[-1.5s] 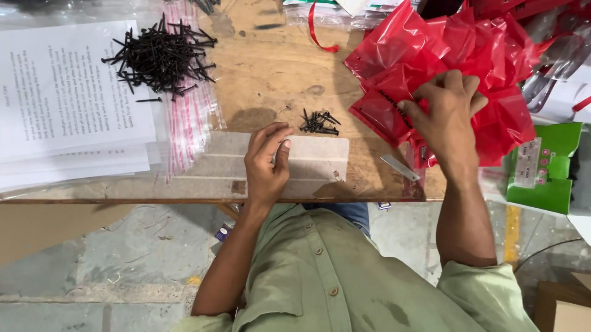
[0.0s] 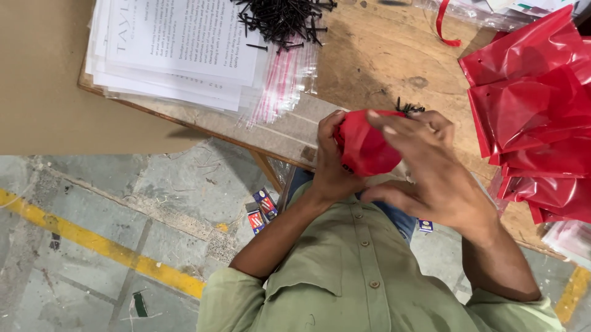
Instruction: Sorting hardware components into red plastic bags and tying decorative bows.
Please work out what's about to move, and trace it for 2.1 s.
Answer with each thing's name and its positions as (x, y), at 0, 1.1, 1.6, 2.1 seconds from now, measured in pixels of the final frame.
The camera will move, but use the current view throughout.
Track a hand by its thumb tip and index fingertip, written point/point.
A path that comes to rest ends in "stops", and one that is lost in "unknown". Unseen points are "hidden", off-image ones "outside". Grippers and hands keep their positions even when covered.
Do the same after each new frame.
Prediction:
red plastic bag: (369, 143) (353, 151) (365, 143) (378, 141)
small bunch of black screws: (409, 108) (410, 118) (411, 119) (427, 117)
left hand: (380, 165)/(341, 114) (373, 165)/(321, 120) (378, 165)/(334, 115) (385, 168)/(348, 115)
right hand: (367, 205)/(384, 134) (416, 138)/(411, 106) (435, 132)/(423, 111) (433, 127)/(436, 112)

